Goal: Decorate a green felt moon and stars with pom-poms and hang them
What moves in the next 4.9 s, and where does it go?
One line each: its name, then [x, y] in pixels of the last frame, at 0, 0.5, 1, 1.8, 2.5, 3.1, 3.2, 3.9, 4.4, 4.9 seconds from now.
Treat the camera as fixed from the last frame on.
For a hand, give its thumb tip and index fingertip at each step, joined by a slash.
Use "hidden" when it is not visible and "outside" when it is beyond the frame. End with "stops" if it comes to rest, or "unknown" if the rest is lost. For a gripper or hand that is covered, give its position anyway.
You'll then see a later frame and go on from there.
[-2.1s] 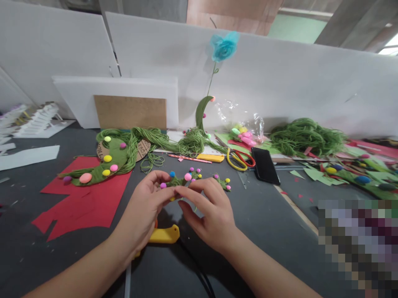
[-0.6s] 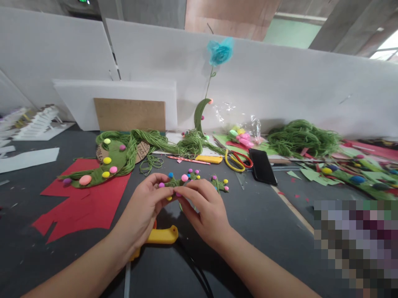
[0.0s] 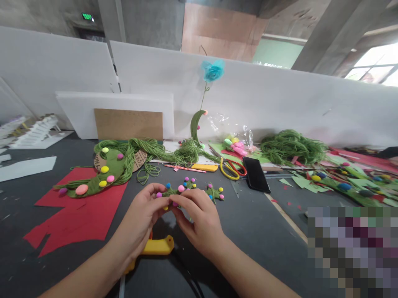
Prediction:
green star with pom-poms: [169, 194] [152, 178] [144, 173] [158, 190] [174, 202] [173, 218] [173, 220] [171, 196] [174, 199] [164, 189]
short green yarn strand: hidden [180, 216] [176, 207] [184, 197] hidden hidden hidden [191, 183] [189, 184] [187, 185]
left hand: [173, 197]/[166, 189] [156, 180]/[150, 175] [145, 173]/[138, 168] [159, 187]/[159, 180] [173, 206]/[173, 189] [166, 195]/[182, 199] [167, 206]/[186, 204] [171, 197]/[173, 187] [174, 200]/[174, 196] [163, 189]/[161, 182]
right hand: [177, 206]/[169, 198] [193, 190]/[188, 190] [185, 215]/[181, 220] [191, 187]/[194, 187] [181, 205]/[180, 202] [182, 210]/[181, 211] [180, 211]/[180, 212] [200, 176]/[199, 174] [185, 202]/[184, 199] [195, 183]/[192, 184]

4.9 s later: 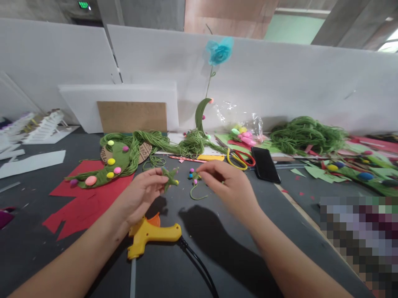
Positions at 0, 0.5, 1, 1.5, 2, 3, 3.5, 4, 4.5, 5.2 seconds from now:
green star with pom-poms: [170, 180] [167, 189] [148, 171] [162, 179] [163, 186] [177, 185] [177, 186] [177, 183] [175, 182] [175, 187]
short green yarn strand: [194, 175] [188, 186] [191, 186] [199, 190] [197, 191] [193, 192] [192, 187] [191, 183] [190, 179] [190, 182]
left hand: [169, 179]/[167, 173] [165, 190]/[175, 170] [146, 170]/[151, 156] [159, 180]/[167, 167] [161, 187]/[172, 169] [177, 186]/[172, 174] [182, 189]/[178, 180] [181, 188]/[179, 179] [175, 183]/[173, 170] [175, 186]/[173, 173]
right hand: [202, 173]/[198, 174] [192, 181]/[191, 179] [199, 178]/[195, 179] [202, 168]/[203, 173] [174, 212]/[167, 181] [190, 185]/[186, 189] [186, 189]/[187, 192] [186, 191]/[182, 189] [195, 179]/[194, 181] [194, 181]/[193, 181]

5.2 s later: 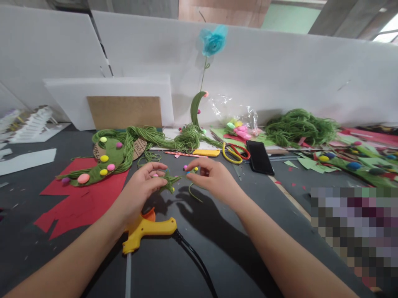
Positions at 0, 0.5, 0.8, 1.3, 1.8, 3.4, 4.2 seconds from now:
green star with pom-poms: [169, 181] [173, 181] [173, 183] [168, 175] [157, 167] [170, 183] [152, 164]
yellow hot glue gun: [143, 228] [143, 228] [143, 228] [143, 228] [138, 224] [201, 181] [196, 184]
short green yarn strand: [184, 175] [182, 175] [180, 174] [178, 173] [173, 168] hidden [164, 165]
left hand: [169, 180]/[167, 168] [174, 185]/[172, 170] [173, 181]/[171, 169] [166, 177]/[162, 166] [156, 168]/[153, 157] [168, 181]/[161, 169] [151, 166]/[142, 155]
right hand: [189, 175]/[187, 175] [179, 180]/[176, 184] [180, 180]/[177, 183] [176, 186]/[176, 187] [157, 231]/[149, 223] [187, 189]/[183, 177] [182, 189]/[183, 191]

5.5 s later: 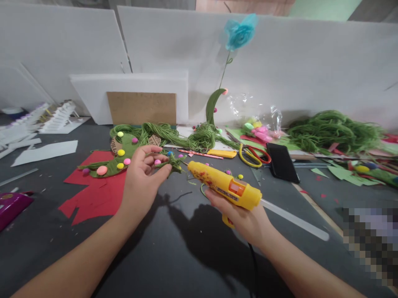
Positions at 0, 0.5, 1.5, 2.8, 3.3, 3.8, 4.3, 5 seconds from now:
green star with pom-poms: [172, 161] [172, 162] [176, 166] [189, 183] stops
yellow hot glue gun: [226, 187] [230, 182] [179, 204] [190, 208] stops
short green yarn strand: [185, 165] [188, 171] [187, 164] [207, 181] stops
left hand: [171, 164]/[161, 152] [171, 165]/[161, 151] [174, 166]/[165, 153] [184, 181]/[180, 163] stops
right hand: [204, 190]/[200, 190] [210, 186]/[211, 197] [190, 214]/[184, 204] [211, 181]/[211, 184] [212, 181]/[214, 185] [210, 181]/[214, 191] [209, 178]/[212, 184] [211, 192]/[204, 195]

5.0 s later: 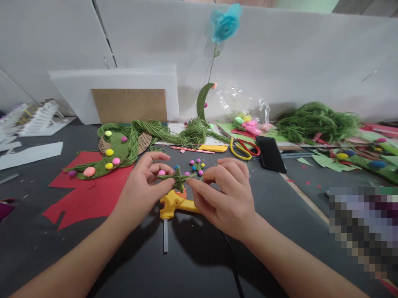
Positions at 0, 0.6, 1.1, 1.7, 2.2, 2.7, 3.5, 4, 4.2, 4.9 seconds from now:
left hand: [174, 179]/[168, 160] [177, 186]/[173, 165] [172, 178]/[167, 160] [176, 181]/[170, 162] [177, 185]/[173, 164] [177, 186]/[173, 165] [175, 177]/[168, 163] [177, 180]/[171, 166] stops
right hand: [198, 185]/[191, 189] [197, 182]/[211, 180] [211, 172]/[215, 186] [197, 179]/[203, 179] [198, 180]/[208, 177] [197, 181]/[206, 177] [190, 178]/[203, 200] [186, 179]/[200, 205] stops

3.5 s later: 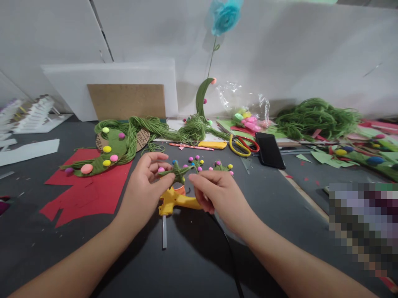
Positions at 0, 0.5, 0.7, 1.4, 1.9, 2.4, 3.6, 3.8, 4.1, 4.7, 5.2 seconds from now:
green star with pom-poms: [177, 173] [178, 173] [178, 173] [178, 173] [179, 174] [178, 174] [170, 167] [171, 171] [173, 173] [166, 169] [169, 171]
short green yarn strand: [193, 167] [193, 167] [194, 168] [194, 167] [194, 168] [193, 169] [188, 161] [188, 165] [191, 172] [187, 164] [184, 168]
left hand: [174, 174]/[167, 159] [175, 176]/[170, 162] [175, 177]/[171, 162] [175, 177]/[170, 162] [176, 179]/[169, 162] [175, 178]/[168, 161] [166, 167]/[161, 152] [167, 170]/[165, 153] [168, 175]/[166, 155] [163, 169]/[161, 151] [166, 170]/[164, 155]
right hand: [189, 174]/[201, 196] [184, 175]/[198, 201] [184, 175]/[199, 200] [183, 178]/[198, 202] [180, 178]/[193, 204] [188, 171]/[205, 195] [202, 165]/[218, 185] [200, 162]/[210, 175] [197, 168]/[192, 169] [202, 166]/[201, 160] [198, 173]/[189, 177]

